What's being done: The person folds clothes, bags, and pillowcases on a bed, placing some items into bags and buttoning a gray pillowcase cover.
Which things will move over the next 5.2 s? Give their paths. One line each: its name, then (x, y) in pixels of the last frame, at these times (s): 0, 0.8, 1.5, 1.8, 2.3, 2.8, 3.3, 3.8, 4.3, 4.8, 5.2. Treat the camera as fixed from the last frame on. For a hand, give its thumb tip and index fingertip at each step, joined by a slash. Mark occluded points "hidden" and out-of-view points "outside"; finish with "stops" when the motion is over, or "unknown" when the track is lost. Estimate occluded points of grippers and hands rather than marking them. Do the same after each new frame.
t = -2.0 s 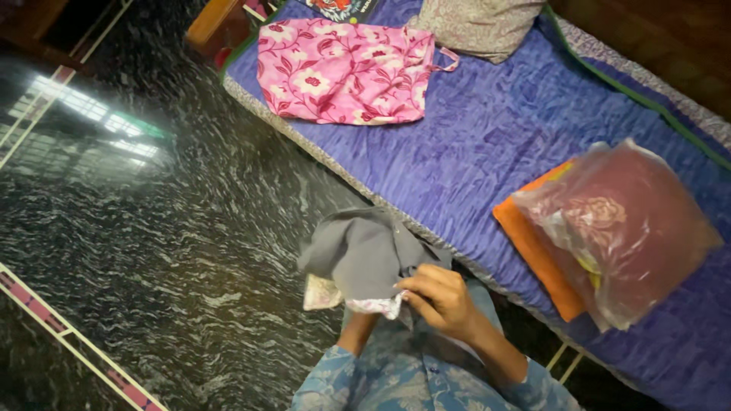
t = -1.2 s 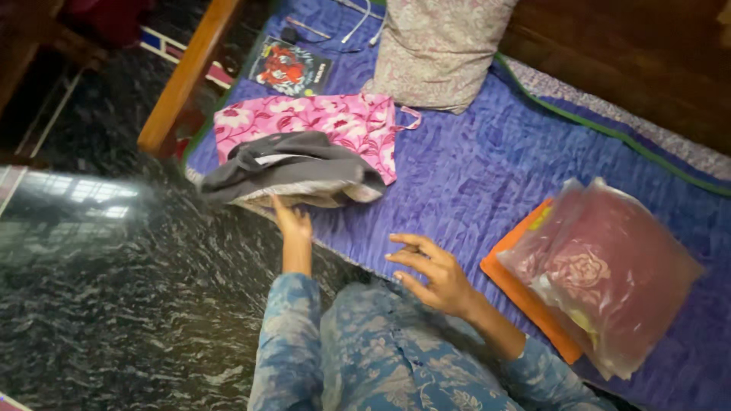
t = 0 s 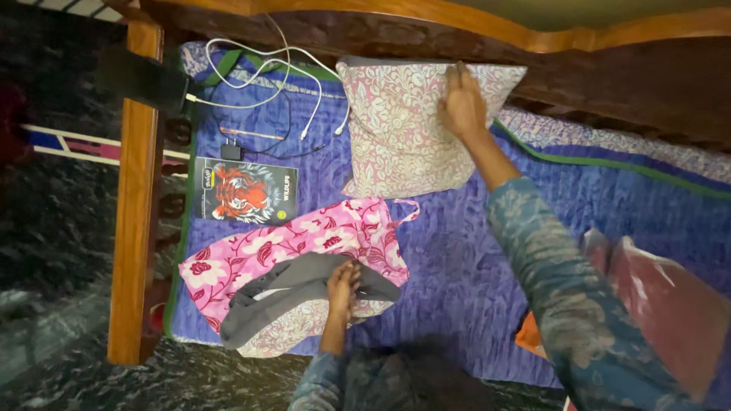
gray and floral pillowcase: (303, 303) (303, 277) (312, 271) stops
gray and floral pillowcase: (417, 126) (435, 190) (431, 238) (431, 241) (426, 234) (429, 232) (438, 232) stops
left hand: (349, 265)/(352, 260) (345, 250)/(354, 250) (410, 305)/(400, 282) (434, 302)/(438, 260) (434, 260)/(431, 223) (436, 272)/(430, 235) (422, 257)/(422, 253) (421, 255)/(423, 255) (425, 255)/(425, 253) (423, 258)/(425, 253) (430, 260)/(427, 252)
right hand: (442, 103)/(450, 72) (485, 243)/(487, 240) (452, 309)/(460, 287) (436, 282)/(469, 250) (438, 252)/(468, 222) (442, 263)/(469, 230) (433, 265)/(436, 253) (433, 259)/(436, 255) (430, 259)/(431, 258) stops

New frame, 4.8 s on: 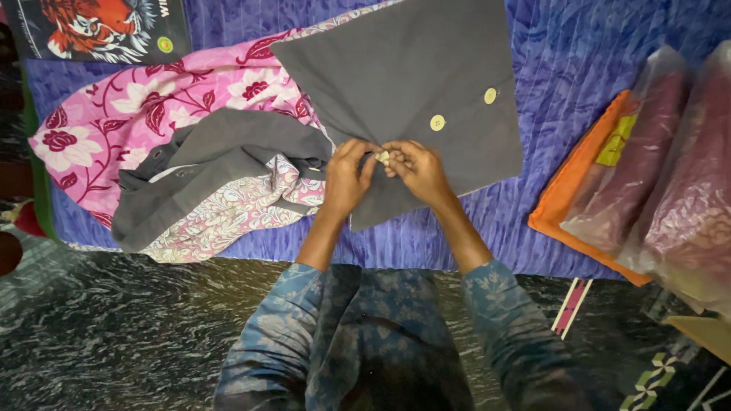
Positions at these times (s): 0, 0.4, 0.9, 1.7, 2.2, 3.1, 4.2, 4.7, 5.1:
left hand: (374, 156)/(376, 148) (385, 159)/(378, 147) (383, 156)/(378, 147) (380, 155)/(369, 143) (380, 155)/(369, 149) (378, 171)/(374, 137) (412, 132)/(418, 129) (417, 133)/(418, 135) (409, 127)/(412, 131)
right hand: (390, 160)/(386, 146) (391, 154)/(388, 146) (391, 156)/(392, 146) (384, 161)/(384, 141) (379, 158)/(389, 142) (388, 161)/(391, 154) (424, 137)/(435, 121) (428, 134)/(431, 126) (421, 135)/(426, 127)

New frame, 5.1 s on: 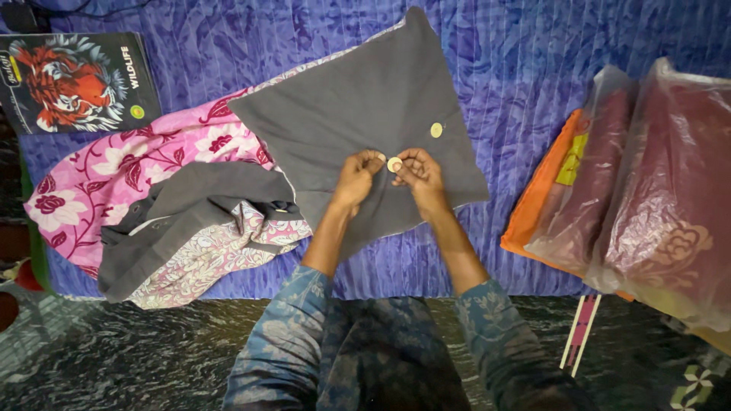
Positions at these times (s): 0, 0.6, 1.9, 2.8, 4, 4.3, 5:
left hand: (383, 158)/(387, 160) (388, 170)/(385, 168) (384, 170)/(380, 161) (379, 169)/(375, 159) (378, 176)/(380, 168) (391, 180)/(392, 175) (421, 139)/(422, 136)
right hand: (395, 164)/(399, 156) (395, 163)/(396, 160) (390, 169)/(396, 160) (387, 169)/(393, 156) (393, 172)/(391, 165) (400, 171)/(397, 162) (426, 146)/(432, 143)

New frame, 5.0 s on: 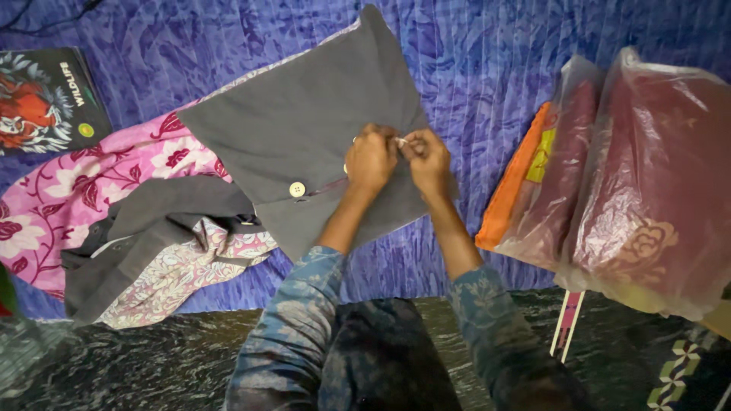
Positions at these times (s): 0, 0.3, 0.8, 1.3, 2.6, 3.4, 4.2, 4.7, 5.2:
left hand: (394, 139)/(396, 135) (402, 131)/(393, 128) (400, 127)/(394, 127) (395, 133)/(391, 130) (386, 142)/(382, 136) (384, 145)/(386, 141) (389, 147)/(385, 146) (394, 155)/(388, 157) (397, 138)/(386, 146)
right hand: (403, 143)/(408, 140) (410, 146)/(410, 143) (401, 141)/(406, 133) (403, 140)/(403, 137) (399, 145)/(402, 127) (402, 145)/(402, 132) (401, 150)/(403, 146) (401, 151)/(400, 141) (398, 161)/(399, 158)

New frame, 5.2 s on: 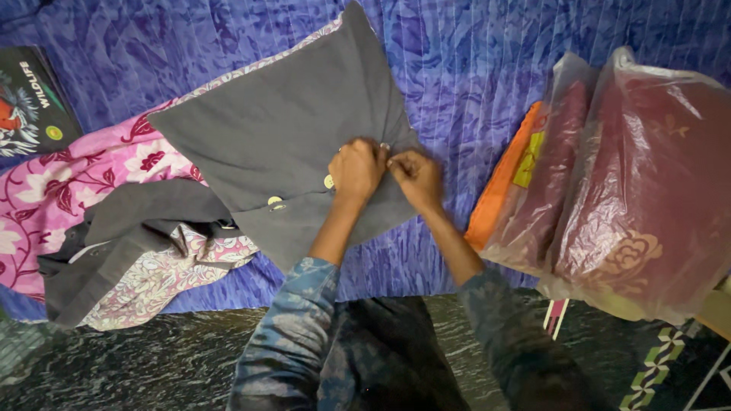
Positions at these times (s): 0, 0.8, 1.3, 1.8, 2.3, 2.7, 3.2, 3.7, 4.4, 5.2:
gray and floral pillowcase: (298, 139) (299, 140) (302, 141) (315, 140) (326, 134) (321, 126) (314, 199) (306, 202) (317, 237) (306, 273)
maroon cushion in plastic wrap: hidden hidden (324, 206) (329, 206) (356, 198) (359, 190) (337, 205) (333, 107) (333, 200) (397, 321)
left hand: (387, 145)/(376, 153) (348, 161)/(344, 152) (322, 239)/(313, 245) (325, 228)/(262, 232) (328, 241)/(304, 227) (326, 248)/(316, 235) (266, 257)/(254, 230) (297, 243)/(298, 220) (230, 247)/(240, 237) (225, 230)/(240, 217)
right hand: (389, 167)/(390, 164) (398, 170)/(401, 170) (398, 164)/(413, 153) (382, 165)/(451, 155) (410, 184)/(460, 174) (428, 208)/(431, 197) (437, 229)/(441, 205) (427, 199)/(460, 165) (338, 214)/(364, 190) (444, 361)/(452, 346)

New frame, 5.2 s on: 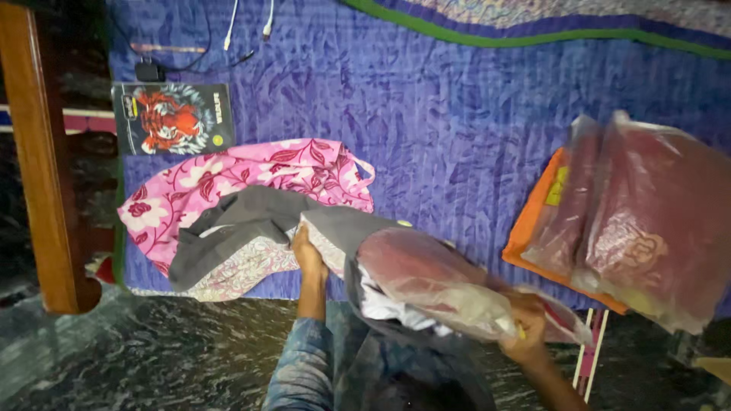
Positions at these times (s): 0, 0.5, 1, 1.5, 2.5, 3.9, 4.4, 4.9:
gray and floral pillowcase: (240, 243) (240, 243) (240, 243) (240, 243) (240, 243) (240, 243) (250, 211) (239, 233)
gray and floral pillowcase: (360, 268) (330, 276) (328, 260) (336, 263) (300, 185) (315, 233) (352, 232) (345, 271)
maroon cushion in plastic wrap: (451, 285) (524, 250) (508, 157) (492, 157) stops
left hand: (302, 220)/(313, 214) (234, 269)/(250, 270) (281, 261)/(272, 259) (307, 287)/(313, 285) (260, 299)/(252, 298) (287, 308)/(281, 304) (227, 264)/(197, 245) (262, 296)/(268, 283)
right hand: (491, 320)/(498, 307) (612, 302)/(647, 274) (518, 178)/(534, 161) (376, 266)/(379, 235) (372, 315)/(372, 301) (322, 299)/(333, 265) (381, 276)/(381, 270) (338, 323)/(352, 277)

